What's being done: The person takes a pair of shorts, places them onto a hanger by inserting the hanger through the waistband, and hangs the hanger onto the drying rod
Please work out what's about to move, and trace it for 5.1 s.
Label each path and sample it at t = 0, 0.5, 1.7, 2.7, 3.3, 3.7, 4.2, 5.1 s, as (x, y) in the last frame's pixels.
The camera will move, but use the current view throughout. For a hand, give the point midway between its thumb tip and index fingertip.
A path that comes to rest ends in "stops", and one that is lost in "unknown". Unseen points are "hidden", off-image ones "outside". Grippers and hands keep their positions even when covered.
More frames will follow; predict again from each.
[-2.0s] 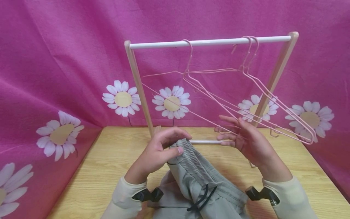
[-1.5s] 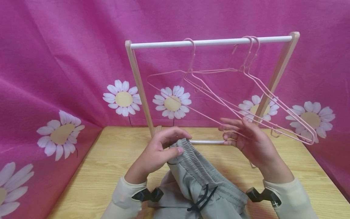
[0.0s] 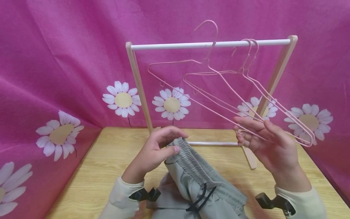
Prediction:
gray drawstring shorts: (197, 184) (196, 183) (194, 181) (176, 174) (168, 168) (166, 166) (167, 168) (169, 168)
pink wire hanger: (206, 66) (210, 66) (238, 81) (254, 96) (248, 103) (244, 104) (242, 106) (238, 106)
left hand: (184, 141) (181, 139) (178, 137) (152, 122) (140, 112) (138, 111) (140, 113) (144, 113)
right hand: (250, 120) (258, 122) (284, 136) (299, 141) (295, 142) (292, 142) (287, 142) (274, 146)

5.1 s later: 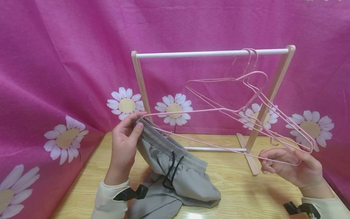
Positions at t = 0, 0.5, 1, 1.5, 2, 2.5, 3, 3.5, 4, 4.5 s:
gray drawstring shorts: (171, 172) (173, 174) (176, 177) (176, 177) (176, 179) (174, 180) (175, 181) (174, 182) stops
pink wire hanger: (240, 112) (244, 116) (230, 125) (226, 126) (219, 128) (207, 134) (200, 135) (194, 137) (189, 138) (185, 139)
left hand: (148, 118) (152, 120) (161, 125) (163, 126) (170, 131) (180, 136) (181, 137) (183, 138) stops
right hand: (275, 152) (278, 153) (272, 154) (269, 153) (266, 153) (259, 153) (254, 154) (250, 156) (245, 159) (242, 159)

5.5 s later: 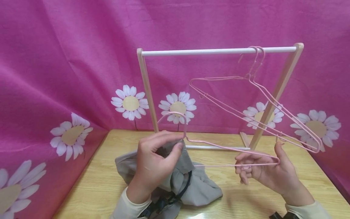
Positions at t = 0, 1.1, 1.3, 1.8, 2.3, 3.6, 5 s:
gray drawstring shorts: (174, 184) (178, 186) (179, 186) (181, 186) (179, 186) (173, 180) (176, 174)
pink wire hanger: (185, 139) (191, 146) (191, 146) (192, 147) (186, 145) (169, 134) (162, 128)
left hand: (185, 139) (190, 144) (190, 144) (191, 146) (186, 144) (169, 134) (164, 129)
right hand: (256, 148) (211, 172) (205, 174) (202, 181) (200, 183) (213, 176) (232, 160)

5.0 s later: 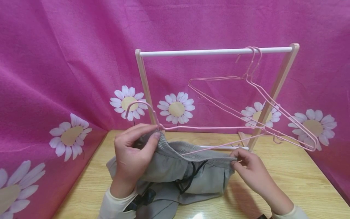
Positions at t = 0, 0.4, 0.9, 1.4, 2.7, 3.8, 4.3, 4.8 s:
gray drawstring shorts: (175, 173) (177, 172) (179, 171) (182, 171) (189, 173) (188, 181) (190, 186) (193, 187)
pink wire hanger: (161, 128) (161, 128) (161, 128) (164, 129) (173, 137) (181, 141) (188, 145) (191, 147)
left hand: (162, 129) (162, 128) (163, 129) (166, 131) (175, 137) (181, 140) (188, 144) (190, 146)
right hand: (230, 159) (235, 157) (240, 152) (247, 147) (257, 143) (250, 149) (245, 154) (242, 156)

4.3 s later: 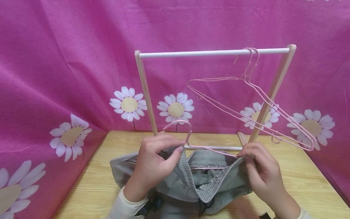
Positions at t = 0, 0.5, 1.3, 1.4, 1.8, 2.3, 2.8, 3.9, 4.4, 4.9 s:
gray drawstring shorts: (189, 186) (192, 187) (194, 188) (195, 188) (197, 190) (198, 190) (199, 187) (204, 191) (207, 193) (212, 196)
pink wire hanger: (186, 145) (190, 147) (194, 149) (195, 150) (199, 152) (199, 153) (197, 151) (205, 157) (212, 160) (220, 167)
left hand: (186, 144) (189, 146) (194, 148) (195, 148) (198, 150) (199, 151) (197, 149) (205, 154) (211, 159) (218, 165)
right hand: (243, 154) (240, 156) (239, 156) (238, 156) (236, 158) (235, 156) (232, 153) (228, 160) (226, 164) (221, 169)

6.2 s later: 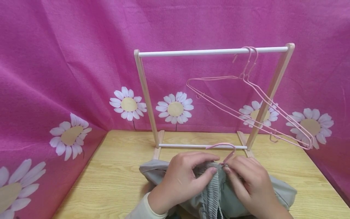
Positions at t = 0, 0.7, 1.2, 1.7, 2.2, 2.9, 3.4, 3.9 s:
gray drawstring shorts: (216, 194) (220, 191) (222, 191) (222, 190) (222, 190) (223, 191) (224, 191) (226, 190)
pink wire hanger: (224, 164) (231, 158) (233, 157) (234, 157) (235, 156) (233, 157) (236, 156) (238, 154)
left hand: (218, 161) (209, 155) (207, 154) (204, 153) (203, 154) (203, 160) (200, 159) (200, 157)
right hand: (224, 166) (230, 159) (232, 158) (234, 157) (234, 157) (233, 157) (235, 155) (237, 154)

